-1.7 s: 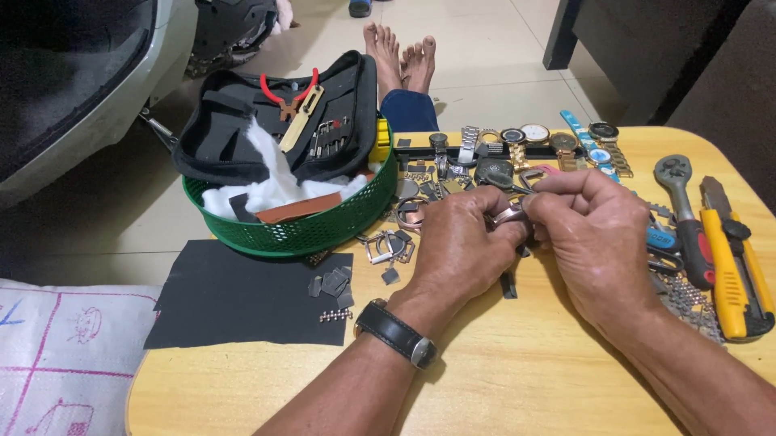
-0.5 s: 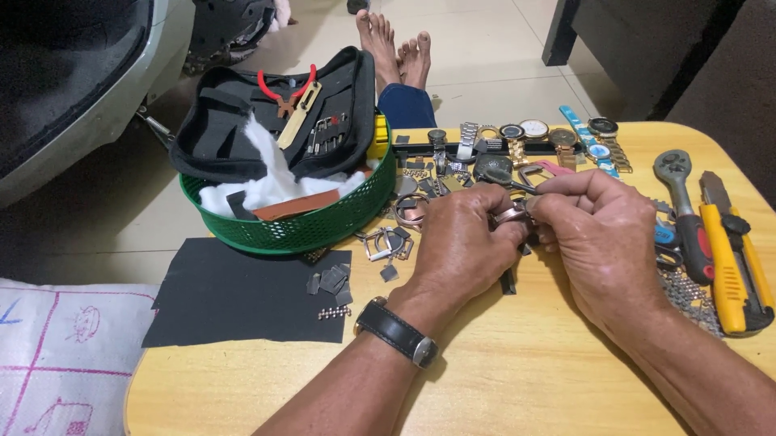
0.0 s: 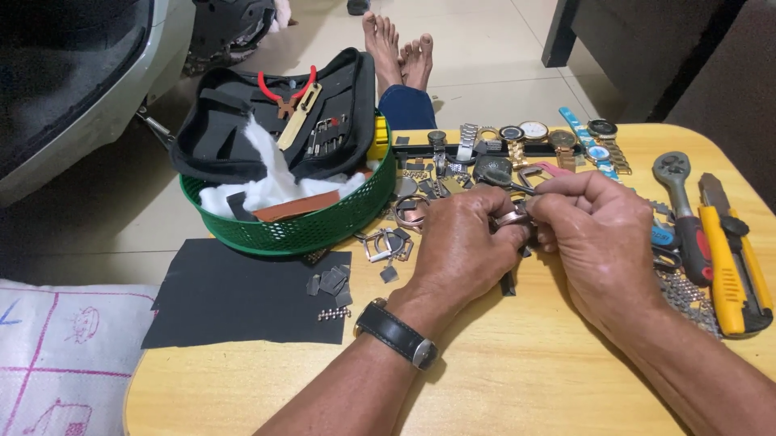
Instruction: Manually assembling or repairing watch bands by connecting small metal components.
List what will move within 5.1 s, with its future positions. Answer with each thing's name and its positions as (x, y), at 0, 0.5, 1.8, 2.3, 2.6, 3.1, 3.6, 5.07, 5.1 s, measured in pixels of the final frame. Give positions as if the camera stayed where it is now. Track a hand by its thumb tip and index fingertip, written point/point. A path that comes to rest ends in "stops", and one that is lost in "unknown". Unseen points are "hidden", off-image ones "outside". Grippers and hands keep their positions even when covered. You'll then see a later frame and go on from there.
rose-gold metal watch case: (509, 217) (507, 215) (506, 215) (508, 215) (510, 212) (508, 200) (512, 203) stops
small dark sandpaper piece: (526, 207) (524, 205) (523, 208) (527, 201) (529, 200) (533, 192) (533, 192) (524, 198) (519, 201)
left hand: (516, 233)/(514, 235) (512, 231)/(509, 234) (512, 231)/(510, 235) (516, 231)/(511, 236) (522, 226)/(512, 233) (520, 214)/(515, 212) (524, 218)/(516, 215) (515, 224)/(520, 224) (513, 225)/(520, 224)
right hand: (536, 208)/(538, 189) (535, 205)/(536, 186) (533, 212)/(534, 193) (536, 202)/(540, 183) (538, 200)/(544, 180) (546, 193)/(543, 176) (548, 192)/(539, 175) (534, 201)/(533, 183) (532, 203)/(531, 187)

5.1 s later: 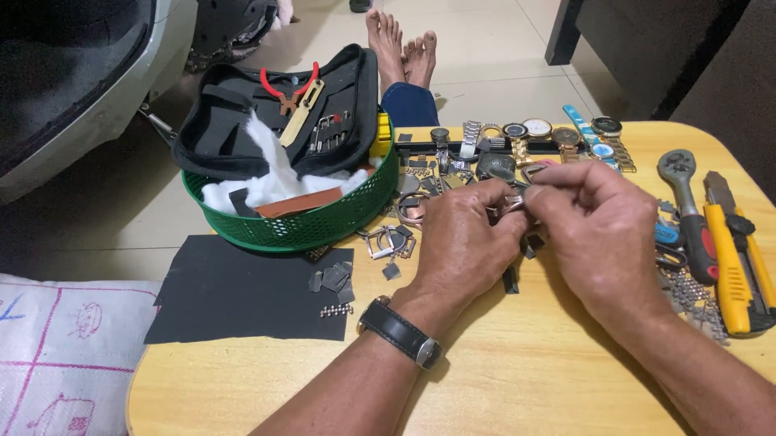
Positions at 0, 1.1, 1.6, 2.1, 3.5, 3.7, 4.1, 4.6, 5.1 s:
small dark sandpaper piece: (524, 195) (536, 189) (535, 188) (537, 191) (546, 187) stops
left hand: (518, 219)/(524, 219) (532, 212)/(522, 214) (528, 212)/(524, 210) (532, 213)/(529, 210) (535, 217)/(528, 213) stops
right hand: (537, 198)/(537, 181) (547, 189)/(546, 170) (545, 189)/(545, 170) (546, 190)/(546, 171) (558, 186)/(558, 169) stops

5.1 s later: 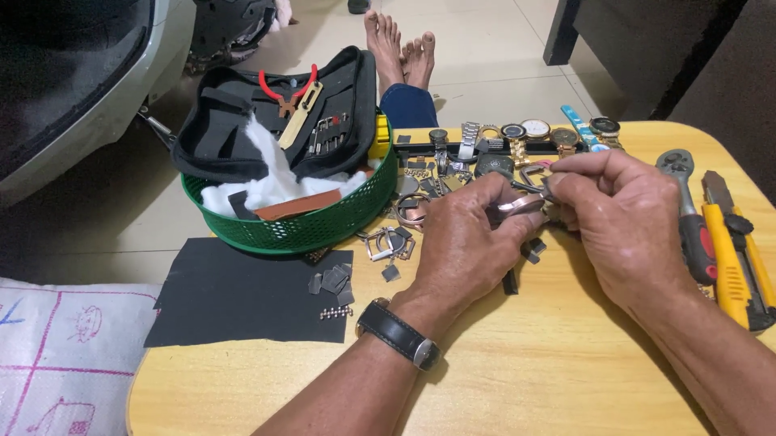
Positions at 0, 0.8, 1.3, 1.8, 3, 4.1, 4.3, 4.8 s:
small dark sandpaper piece: (547, 187) (540, 187) (544, 185) (541, 184) (538, 187) (537, 185) (553, 172) (539, 185)
right hand: (555, 185)/(554, 169) (550, 188)/(547, 170) (555, 185)/(554, 169) (553, 182)/(550, 165) (553, 182)/(548, 171) (551, 180)/(544, 171) (573, 166)/(567, 152) (553, 181)/(547, 171)

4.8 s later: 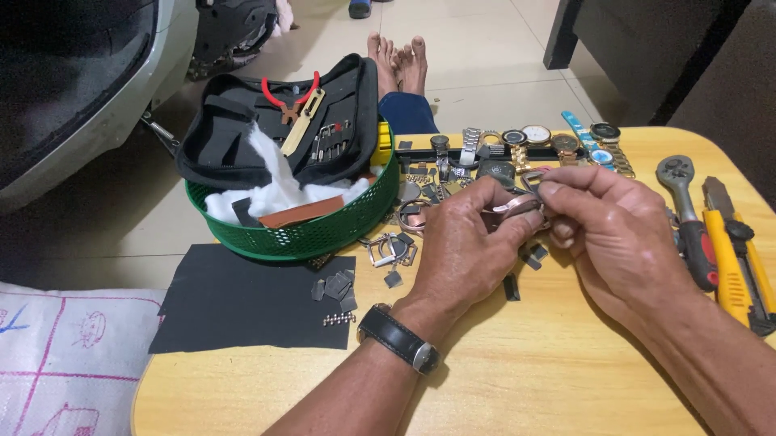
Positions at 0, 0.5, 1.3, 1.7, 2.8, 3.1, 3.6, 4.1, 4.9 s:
rose-gold metal watch case: (517, 206) (519, 200) (509, 212) (515, 209) (509, 213) (505, 215) (505, 215) (510, 213) (501, 216)
small dark sandpaper piece: (538, 193) (545, 184) (527, 199) (542, 187) (525, 201) (518, 208) (517, 208) (546, 189) (512, 211)
left hand: (535, 220)/(525, 217) (535, 217)/(528, 211) (526, 224)/(518, 222) (536, 222)/(519, 221) (522, 225)/(520, 222) (514, 225)/(518, 221) (513, 225)/(516, 224) (524, 224)/(518, 223) (511, 223)/(509, 228)
right hand: (552, 189)/(547, 178) (565, 180)/(556, 166) (543, 200)/(535, 178) (553, 190)/(552, 167) (538, 205)/(536, 188) (532, 211)/(529, 196) (531, 209)/(528, 192) (560, 188)/(562, 172) (527, 213)/(531, 186)

